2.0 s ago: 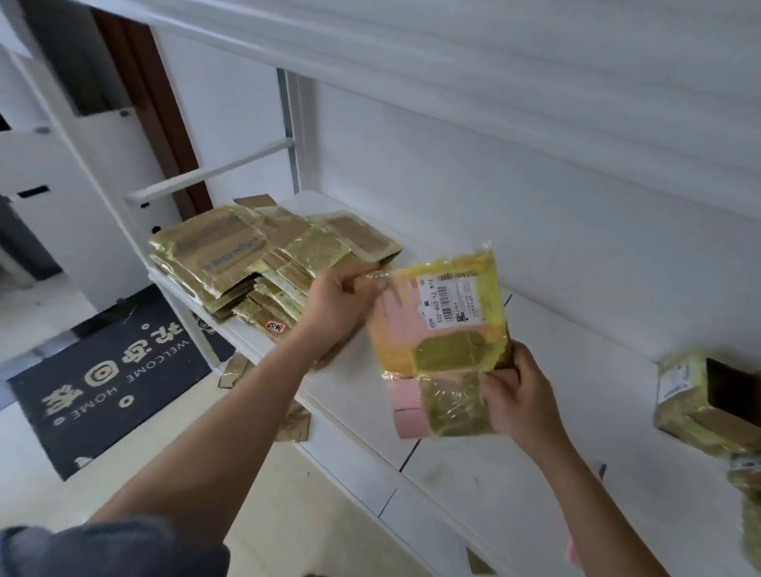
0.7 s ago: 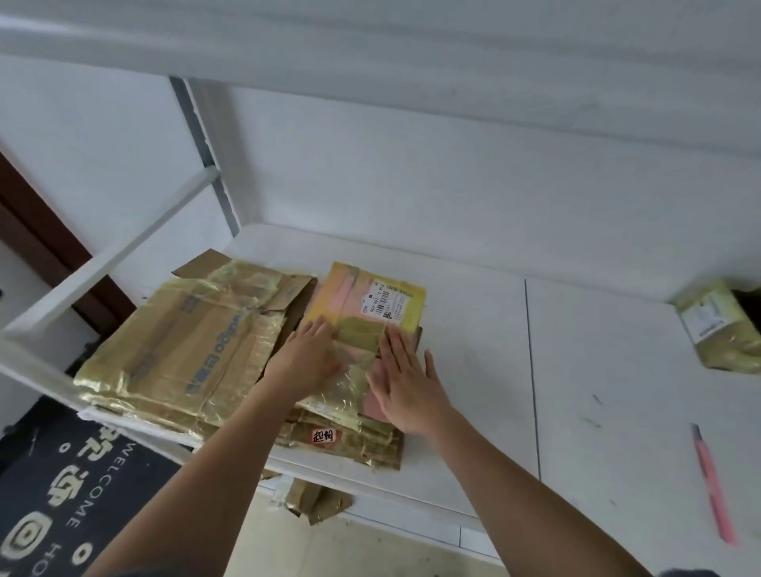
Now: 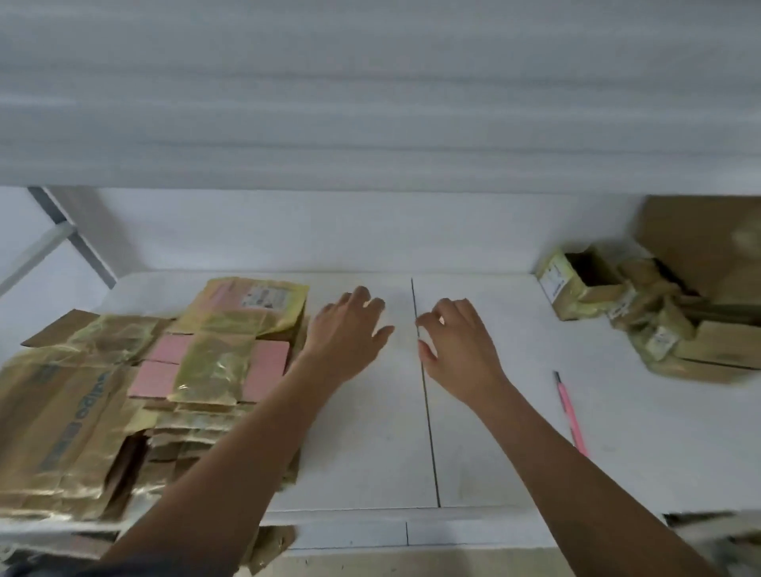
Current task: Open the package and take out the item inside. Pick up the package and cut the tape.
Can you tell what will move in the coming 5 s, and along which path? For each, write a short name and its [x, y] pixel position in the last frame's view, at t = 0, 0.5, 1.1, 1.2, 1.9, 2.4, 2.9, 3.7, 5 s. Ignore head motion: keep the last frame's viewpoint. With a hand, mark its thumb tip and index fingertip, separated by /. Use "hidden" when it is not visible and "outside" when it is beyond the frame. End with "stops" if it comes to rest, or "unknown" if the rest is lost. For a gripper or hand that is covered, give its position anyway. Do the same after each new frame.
small brown taped box: [579, 283] [571, 282] [524, 311] [503, 328] [460, 411] [462, 409] [462, 408] [459, 410] [461, 415]
pink utility knife: [571, 414] [571, 414] [571, 414] [571, 414] [573, 420] [581, 364] [519, 360] [505, 366] [623, 425]
left hand: [392, 321]/[381, 302] [548, 320]/[529, 306] [528, 321]/[507, 302] [517, 322]/[491, 304] [529, 413]/[494, 376] [518, 410]/[454, 371] [491, 407]/[453, 370] [488, 416]/[455, 379] [489, 399]/[456, 389]
right hand: [425, 345]/[424, 326] [597, 313]/[589, 297] [574, 308]/[571, 299] [569, 310]/[571, 308] [577, 420]/[555, 391] [555, 360]/[564, 362] [490, 353]/[502, 366] [478, 357]/[491, 370] [576, 411]/[594, 428]

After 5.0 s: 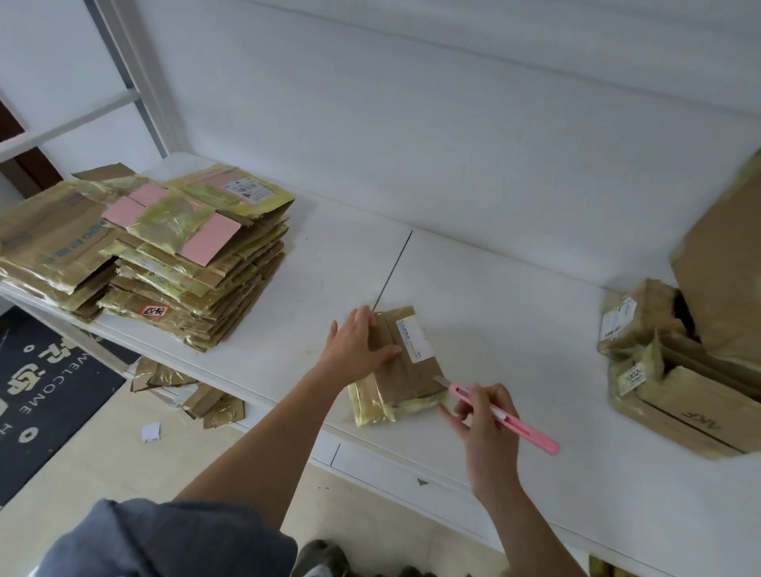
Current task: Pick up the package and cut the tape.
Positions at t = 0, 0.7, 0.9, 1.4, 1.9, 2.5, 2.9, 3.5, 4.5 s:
small brown taped box: [395, 366] [385, 394] [376, 398] [378, 397] [377, 398] [378, 396] [375, 383] [383, 396] [378, 395]
pink utility knife: [502, 416] [481, 401] [473, 403] [472, 412] [471, 433] [491, 413] [447, 389] [502, 403] [477, 416]
left hand: [397, 348]/[374, 329] [366, 362]/[364, 336] [379, 400]/[368, 344] [378, 408]/[368, 340] [378, 405]/[366, 338] [379, 407]/[369, 341] [355, 381]/[342, 345] [372, 404]/[399, 348] [381, 415]/[397, 356]
right hand: [466, 387]/[469, 405] [459, 369]/[453, 375] [453, 376]/[450, 384] [452, 384]/[450, 398] [449, 405]/[450, 422] [463, 384]/[466, 401] [433, 359]/[438, 373] [481, 374]/[482, 388] [451, 394]/[453, 406]

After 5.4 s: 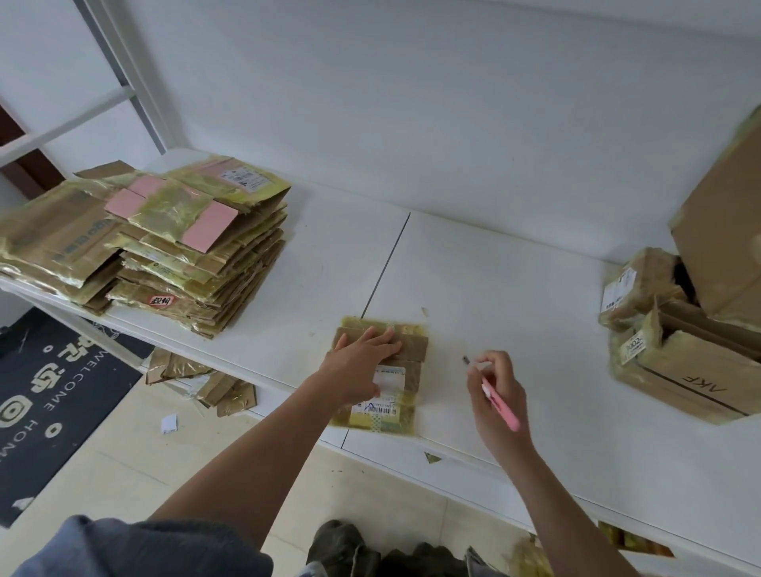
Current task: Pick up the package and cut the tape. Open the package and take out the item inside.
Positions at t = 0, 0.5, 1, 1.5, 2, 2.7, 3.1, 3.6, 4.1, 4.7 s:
small brown taped box: [380, 374] [360, 358] [334, 359] [340, 356] [339, 357] [345, 358] [342, 348] [369, 300] [372, 315] [359, 359]
pink utility knife: [493, 396] [460, 384] stops
left hand: [370, 388]/[399, 338] [326, 348]/[342, 314] [347, 353]/[308, 316] [346, 353]/[315, 320] [346, 353]/[318, 307] [352, 344]/[332, 318] [315, 356]/[293, 312] [336, 327]/[310, 286] [328, 310]/[329, 305] [316, 363]/[323, 327]
right hand: [472, 370]/[473, 372] [425, 353]/[413, 328] [351, 358]/[369, 327] [390, 330]/[400, 343] [379, 363]/[386, 339] [382, 365]/[386, 336] [399, 346]/[398, 331] [406, 315]/[450, 272] [431, 337]/[430, 254] [389, 379]/[362, 358]

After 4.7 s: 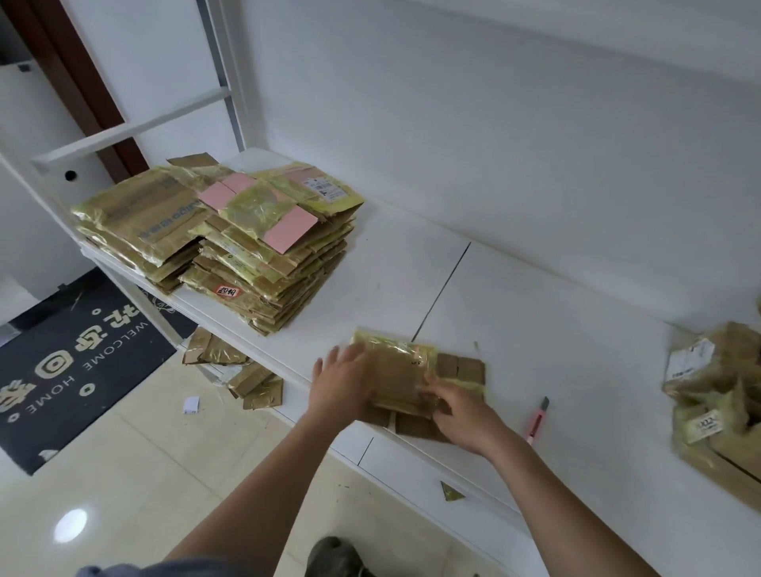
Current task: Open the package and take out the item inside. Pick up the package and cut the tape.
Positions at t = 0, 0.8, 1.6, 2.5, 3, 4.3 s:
small brown taped box: [414, 385] [413, 375] [289, 201] [279, 226] [283, 183] [283, 183]
left hand: [366, 380]/[378, 345] [372, 337]/[374, 335] [235, 192]/[216, 175] [263, 250]/[257, 230] [358, 242]/[358, 228] outside
right hand: [437, 411]/[412, 383] [433, 400]/[425, 370] [312, 194]/[311, 171] [289, 240]/[292, 221] [399, 250]/[409, 235] outside

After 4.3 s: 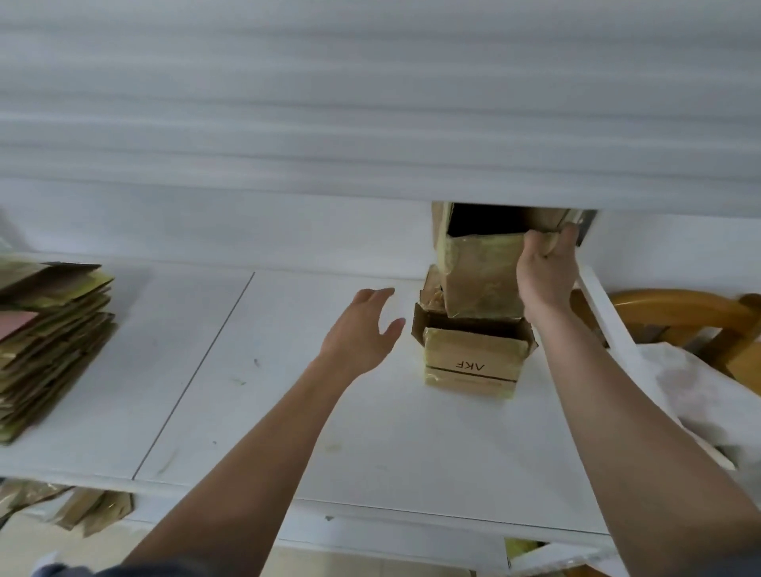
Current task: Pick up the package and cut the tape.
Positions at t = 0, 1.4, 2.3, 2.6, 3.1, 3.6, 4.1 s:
pink utility knife: [283, 436] [283, 436] [296, 444] [334, 342] [241, 304] [222, 307] [231, 327]
large brown box with barcode label: [499, 262] [185, 316] [215, 348] [222, 352] [237, 370] [227, 371] [229, 370]
left hand: [401, 314]/[390, 280] [95, 311]/[131, 325] [208, 340]/[176, 341] [211, 349]/[181, 346] [228, 369]/[199, 369] [213, 367]/[190, 362] [206, 368]/[187, 368]
right hand: [536, 231]/[553, 218] [251, 332]/[229, 296] [317, 419]/[308, 419] [336, 346]/[337, 347] [236, 296]/[236, 296] [220, 299]/[224, 303] [226, 328]/[231, 335]

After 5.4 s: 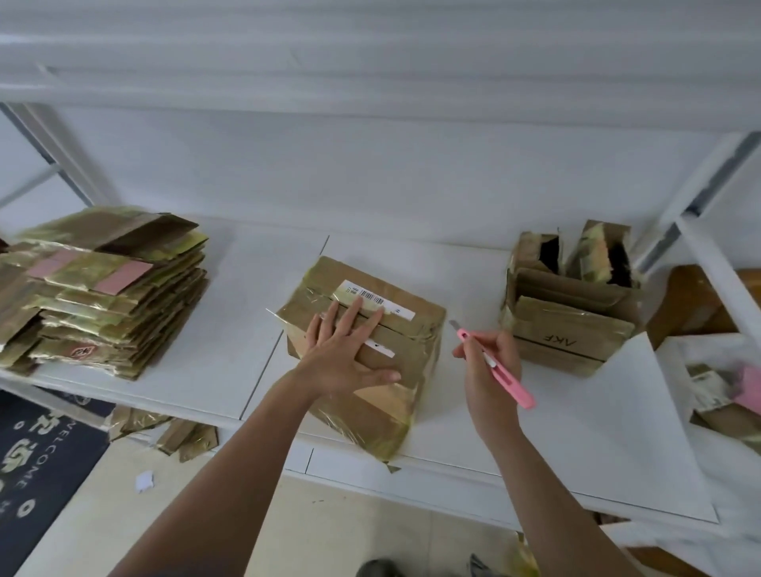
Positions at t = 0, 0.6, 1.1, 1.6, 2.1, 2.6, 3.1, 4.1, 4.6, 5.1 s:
pink utility knife: [495, 366] [478, 367] [489, 393] [497, 383] [516, 399] [511, 402] [465, 327] [494, 354] [484, 340] [501, 359]
left hand: [399, 373]/[382, 305] [398, 372]/[383, 307] [396, 374]/[383, 307] [419, 360]/[386, 302] [419, 359]/[387, 303] [421, 359]/[386, 302] [375, 340]/[294, 319] [370, 400]/[354, 305] [380, 385]/[354, 304] [383, 389]/[352, 304]
right hand: [467, 340]/[469, 344] [449, 340]/[455, 353] [455, 359]/[461, 374] [468, 352]/[470, 362] [477, 364]/[483, 379] [471, 367]/[476, 382] [441, 299]/[448, 306] [462, 327]/[463, 336] [450, 318]/[452, 330] [461, 343]/[466, 355]

